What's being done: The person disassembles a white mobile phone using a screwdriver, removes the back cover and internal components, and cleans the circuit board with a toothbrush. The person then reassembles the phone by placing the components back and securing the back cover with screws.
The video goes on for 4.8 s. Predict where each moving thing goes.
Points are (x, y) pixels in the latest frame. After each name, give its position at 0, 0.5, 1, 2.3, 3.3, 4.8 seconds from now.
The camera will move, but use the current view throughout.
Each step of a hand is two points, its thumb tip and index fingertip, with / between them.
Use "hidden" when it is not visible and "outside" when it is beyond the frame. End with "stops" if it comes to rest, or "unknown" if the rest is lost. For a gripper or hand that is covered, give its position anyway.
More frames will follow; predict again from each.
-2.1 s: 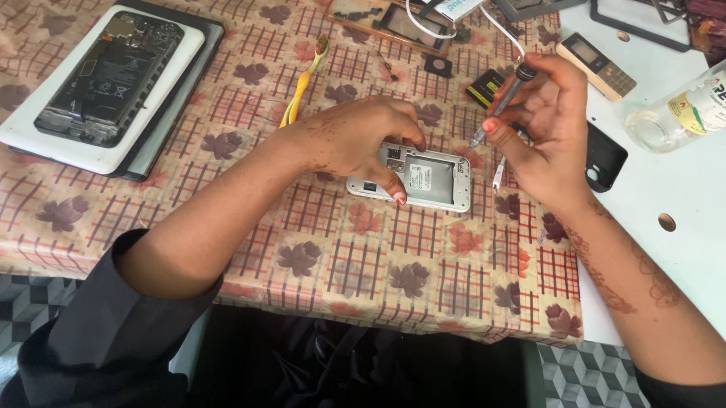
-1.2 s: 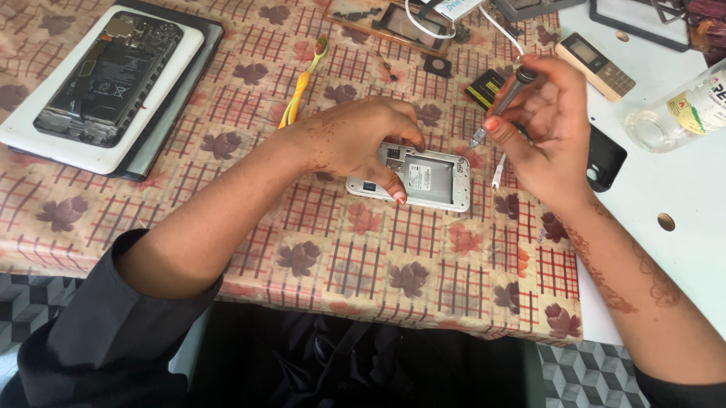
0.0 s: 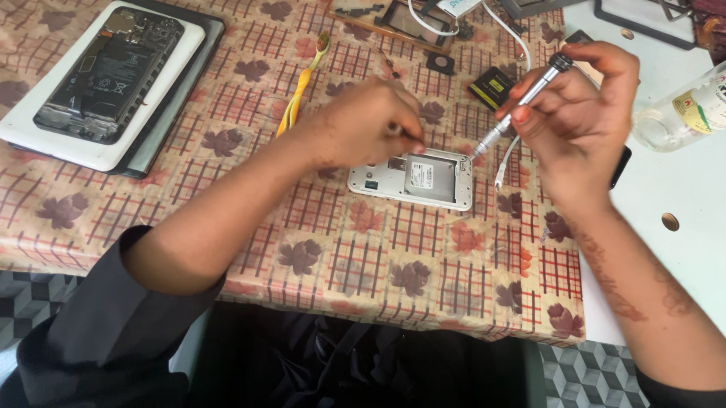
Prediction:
silver precision screwdriver: (518, 107) (500, 140) (500, 144) (505, 160) (507, 158) (505, 152)
left hand: (422, 152)/(417, 150) (347, 110)/(354, 98) (344, 107)/(355, 98) (332, 108)/(339, 99) (347, 109)/(362, 99) (321, 114)/(355, 74)
right hand: (514, 107)/(570, 58) (497, 150)/(523, 109) (500, 153)/(525, 114) (533, 172)/(534, 137) (525, 163)/(546, 129) (516, 151)/(538, 123)

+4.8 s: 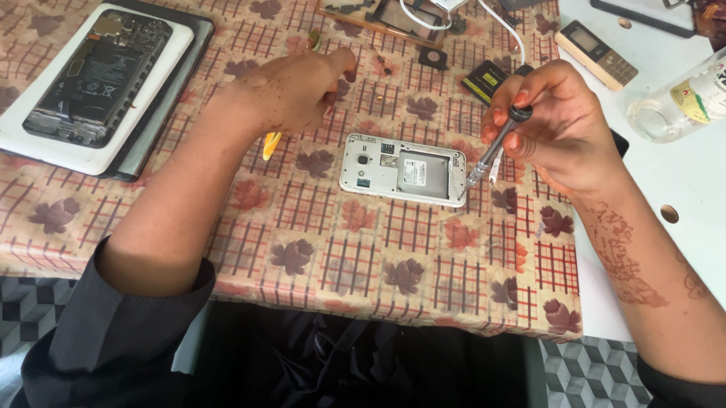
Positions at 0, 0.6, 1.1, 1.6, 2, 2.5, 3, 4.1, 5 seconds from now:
silver precision screwdriver: (495, 145) (493, 142) (491, 138) (489, 143) (499, 156) (477, 160) (494, 171) (503, 154) (481, 140)
left hand: (309, 112)/(343, 70) (322, 112)/(349, 68) (332, 102)/(357, 68) (419, 155)/(431, 137) (432, 223)/(455, 198) (437, 219)/(456, 196) (434, 216)/(453, 202) (440, 208)/(453, 190) (312, 94)/(329, 96)
right hand: (507, 144)/(527, 114) (503, 140)/(520, 113) (506, 131)/(513, 94) (500, 143)/(513, 101) (513, 148)/(540, 118) (468, 192)/(495, 135) (478, 199)/(514, 146) (501, 167)/(543, 113) (478, 156)/(513, 95)

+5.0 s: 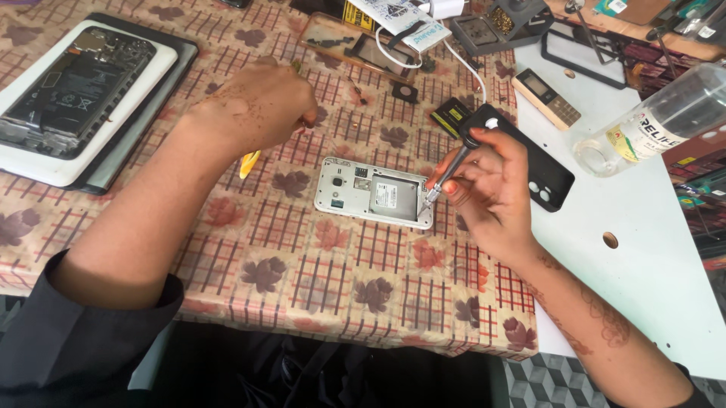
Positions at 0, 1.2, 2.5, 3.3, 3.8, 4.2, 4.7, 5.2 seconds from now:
silver precision screwdriver: (448, 171) (451, 167) (505, 155) hidden hidden hidden hidden hidden
white phone housing frame: (375, 193) (375, 193) (382, 199) (398, 202) (424, 160) (416, 169) stops
left hand: (291, 121)/(308, 124) (301, 143)/(302, 133) (391, 207)/(407, 162) (402, 203)/(411, 173) (421, 170)/(397, 99) (413, 172)/(391, 117) (413, 173)/(389, 119) (409, 172)/(383, 111)
right hand: (446, 186)/(476, 132) (448, 182)/(480, 130) (505, 168)/(506, 141) (419, 199)/(424, 175) (444, 171)/(448, 159) (432, 180)/(434, 166) (431, 179)/(434, 171) (431, 179)/(437, 173)

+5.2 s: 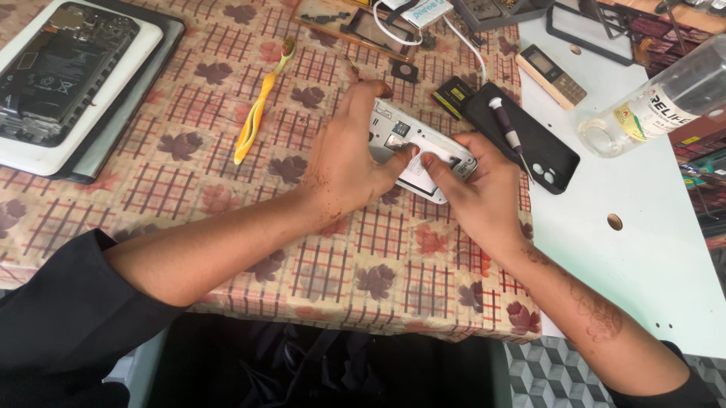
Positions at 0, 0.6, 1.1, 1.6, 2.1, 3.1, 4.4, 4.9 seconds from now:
white phone housing frame: (417, 151) (425, 149) (424, 150) (422, 149) (415, 141) (412, 166) (371, 71) (383, 69)
teal circuit board: hidden hidden hidden hidden hidden hidden (359, 207) (374, 207)
left hand: (408, 153)/(382, 88) (404, 169)/(393, 93) (405, 167)/(396, 96) (406, 168)/(390, 87) (400, 153)/(383, 86) (404, 164)/(393, 147) (342, 88)/(344, 47) (332, 33)/(334, 3)
right hand: (431, 161)/(438, 155) (430, 163)/(447, 128) (428, 164)/(445, 130) (416, 175)/(442, 129) (417, 168)/(459, 129) (423, 152)/(451, 128) (407, 220)/(400, 174) (387, 240)/(395, 200)

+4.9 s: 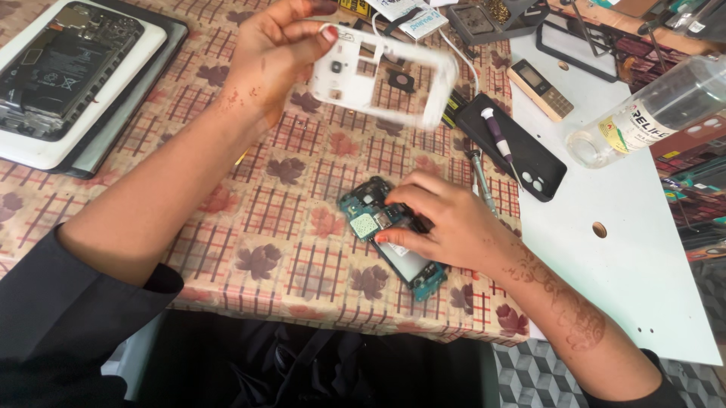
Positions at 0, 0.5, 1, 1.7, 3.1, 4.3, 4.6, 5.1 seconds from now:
white phone housing frame: (381, 77) (302, 155) (249, 233) stops
black phone display chassis: (394, 238) (402, 234) (399, 235) (371, 124) stops
teal circuit board: (370, 213) (391, 197) (389, 194) (389, 165) (248, 95) (347, 184) (364, 191) (371, 197)
blue flex cable strip: (427, 279) (427, 279) (427, 279) (390, 247) (425, 173) hidden hidden hidden
yellow toothbrush: (239, 160) (239, 160) (239, 160) (239, 160) (274, 74) (387, 158) (394, 146) (453, 102)
left hand: (331, 41)/(334, 13) (337, 95)/(352, 51) (342, 168)/(350, 139) (375, 184)/(399, 136) (292, 68)/(267, 40) (396, 166)/(385, 170) (409, 165)/(400, 162) (349, 214)/(396, 170)
right hand: (382, 246)/(391, 206) (389, 226)/(418, 190) (400, 222)/(405, 184) (413, 252)/(410, 216) (441, 183)/(434, 167) (399, 180)/(404, 156) (403, 197)/(415, 141) (433, 168)/(453, 126)

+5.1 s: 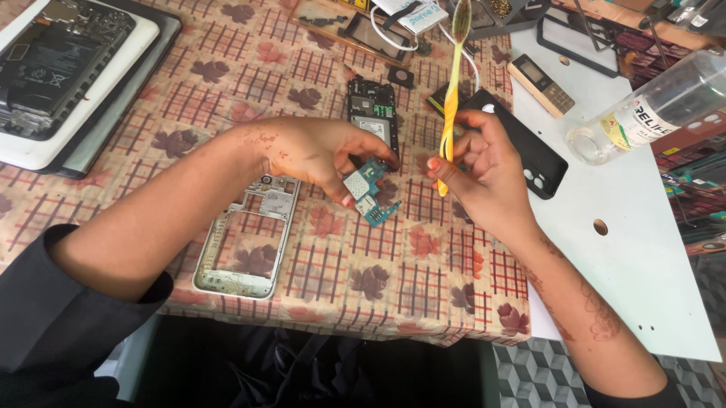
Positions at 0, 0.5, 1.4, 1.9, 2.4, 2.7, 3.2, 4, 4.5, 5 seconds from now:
teal circuit board: (370, 193) (368, 190) (372, 195) (373, 194) (372, 198) (371, 194) (374, 193) (357, 211) (357, 216) (362, 220)
yellow toothbrush: (453, 96) (435, 140) (422, 157) (421, 165) (416, 167) (428, 160) (442, 163) (416, 190) (443, 179) (390, 209)
left hand: (347, 209)/(395, 166) (346, 208)/(382, 167) (353, 205)/(369, 187) (354, 206)/(366, 184) (353, 206)/(367, 184) (352, 205)/(367, 184) (353, 204)/(372, 184) (366, 183)/(371, 183) (367, 190)/(368, 188) (374, 197)/(376, 193)
right hand: (432, 163)/(452, 121) (452, 168)/(447, 144) (435, 158)/(441, 153) (435, 169)/(435, 162) (432, 171)/(430, 165) (446, 164)/(448, 153) (455, 165)/(453, 153) (429, 194)/(424, 176) (452, 176)/(452, 162) (403, 205)/(406, 193)

